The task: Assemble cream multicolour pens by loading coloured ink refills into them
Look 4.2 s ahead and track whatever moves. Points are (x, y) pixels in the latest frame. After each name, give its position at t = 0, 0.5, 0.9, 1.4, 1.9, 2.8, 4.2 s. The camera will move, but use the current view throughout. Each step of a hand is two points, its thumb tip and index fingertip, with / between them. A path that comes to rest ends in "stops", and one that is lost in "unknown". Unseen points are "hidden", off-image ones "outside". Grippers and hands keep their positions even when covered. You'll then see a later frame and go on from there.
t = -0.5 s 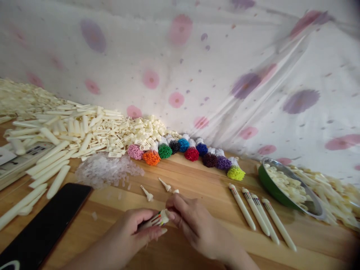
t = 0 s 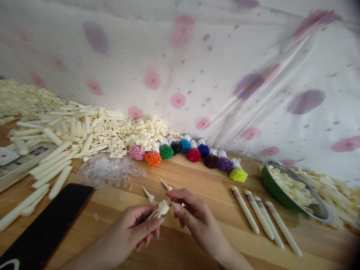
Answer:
cream multicolour pen: (153, 218) (154, 222) (150, 233) (156, 220) (154, 212) (159, 221) (167, 231)
left hand: (164, 217)/(160, 232) (168, 220)/(161, 235) (163, 215)/(172, 208) (164, 219)/(158, 227) (163, 213)/(156, 222) (167, 220)/(160, 231) (170, 229)/(173, 220)
right hand: (174, 204)/(166, 194) (166, 210)/(173, 212) (170, 195)/(171, 205) (173, 195)/(177, 207) (180, 189)/(172, 189) (174, 202)/(175, 202) (177, 193)/(165, 191)

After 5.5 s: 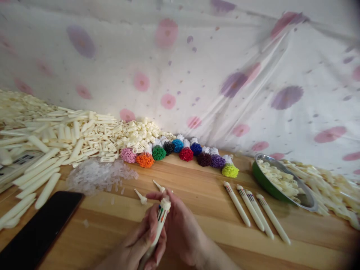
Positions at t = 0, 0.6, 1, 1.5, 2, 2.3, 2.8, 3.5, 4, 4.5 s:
cream multicolour pen: (156, 231) (151, 227) (150, 227) (156, 231) (151, 224) (149, 223) (154, 233) (146, 225) (147, 229) (143, 230)
left hand: (158, 223)/(165, 235) (148, 216)/(156, 239) (147, 213)/(157, 235) (153, 218)/(159, 244) (150, 213)/(157, 234) (147, 211)/(155, 227) (154, 219)/(162, 234) (151, 216)/(151, 234) (153, 220)/(152, 234) (148, 214)/(150, 232)
right hand: (170, 186)/(149, 195) (166, 196)/(148, 194) (158, 207)/(150, 191) (171, 187)/(147, 193) (169, 195)/(150, 195) (159, 204)/(151, 195) (170, 186)/(148, 193) (160, 202)/(151, 201) (167, 196)/(150, 190) (163, 193)/(144, 193)

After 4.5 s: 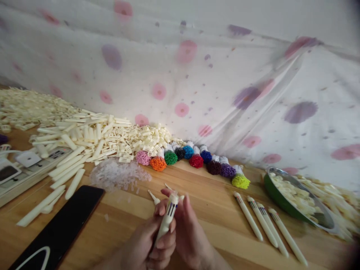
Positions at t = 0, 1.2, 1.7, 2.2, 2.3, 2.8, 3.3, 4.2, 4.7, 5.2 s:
cream multicolour pen: (165, 227) (177, 231) (174, 227) (174, 229) (175, 232) (170, 228) (171, 234) (173, 227) (168, 219) (203, 209)
left hand: (168, 213)/(169, 229) (175, 220)/(180, 228) (172, 215)/(182, 224) (175, 215)/(182, 229) (174, 217)/(181, 232) (173, 213)/(178, 225) (173, 218)/(180, 235) (173, 212)/(175, 229) (174, 217)/(168, 220) (170, 218)/(166, 214)
right hand: (182, 194)/(163, 193) (183, 187)/(169, 195) (184, 195)/(171, 194) (189, 185)/(171, 190) (184, 188)/(172, 192) (190, 192)/(178, 184) (183, 199)/(182, 203) (186, 193)/(178, 194) (183, 197)/(186, 205) (209, 180)/(215, 191)

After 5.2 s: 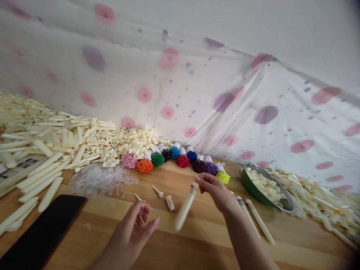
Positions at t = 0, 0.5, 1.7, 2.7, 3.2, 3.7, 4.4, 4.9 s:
cream multicolour pen: (186, 206) (222, 207) (218, 208) stops
cream pen barrel: (50, 194) (50, 194) (37, 177) (100, 181) (127, 196) (126, 199) (127, 213) (129, 213)
cream slotted pen top: hidden hidden hidden (135, 167) (148, 189) (148, 192) (152, 197) (154, 206)
left hand: (155, 219)/(152, 215) (140, 201)/(138, 198) (61, 174)/(59, 173) (107, 181)/(113, 172) (128, 197)/(139, 188) (128, 198)/(137, 195) (135, 195)/(140, 218) unknown
right hand: (192, 179)/(198, 188) (205, 178)/(208, 181) (143, 166)/(143, 167) (132, 168)/(136, 164) (149, 192)/(155, 187) (146, 195)/(154, 192) (151, 204)/(155, 200) (151, 198)/(166, 212)

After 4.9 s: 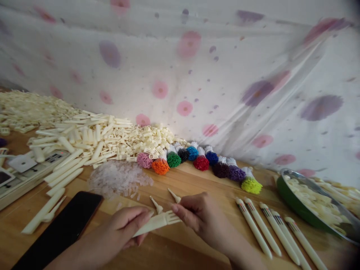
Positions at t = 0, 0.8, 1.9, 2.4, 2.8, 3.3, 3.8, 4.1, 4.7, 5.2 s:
cream pen barrel: (144, 223) (147, 222) (150, 221) (150, 220) (150, 221) (154, 221) (153, 231) (154, 238) (156, 237) (154, 222)
cream slotted pen top: (173, 218) (171, 208) (173, 212) (175, 209) (174, 209) (175, 213) (175, 213) (177, 220) (179, 218) (174, 213)
right hand: (170, 208)/(186, 226) (172, 212)/(169, 205) (170, 194)/(186, 222) (175, 215)/(169, 207) (172, 214)/(171, 211) (172, 195)/(188, 219) (172, 218)/(172, 214) (178, 226)/(168, 220) (175, 222)/(176, 218) (172, 198)/(184, 221)

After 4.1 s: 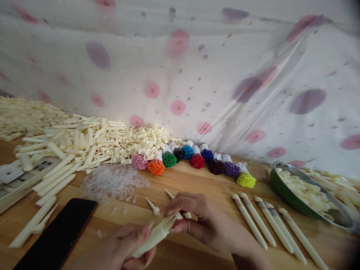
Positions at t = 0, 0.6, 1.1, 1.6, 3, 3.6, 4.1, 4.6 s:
cream pen barrel: (149, 241) (152, 240) (150, 225) (154, 236) (154, 225) (153, 222) stops
cream slotted pen top: (172, 221) (174, 219) (169, 214) (169, 220) (168, 211) (167, 209) (165, 211) (164, 213)
left hand: (155, 222)/(152, 258) (155, 223)/(154, 255) (157, 228)/(159, 233) (158, 221)/(157, 249) (165, 224)/(161, 238) (163, 219)/(160, 238) (160, 221)/(156, 231) (159, 223)/(161, 226)
right hand: (172, 227)/(163, 222) (170, 224)/(171, 219) (166, 199)/(180, 222) (166, 201)/(176, 219) (165, 195)/(176, 210) (164, 194)/(173, 209) (165, 193)/(173, 207) (164, 195)/(170, 208)

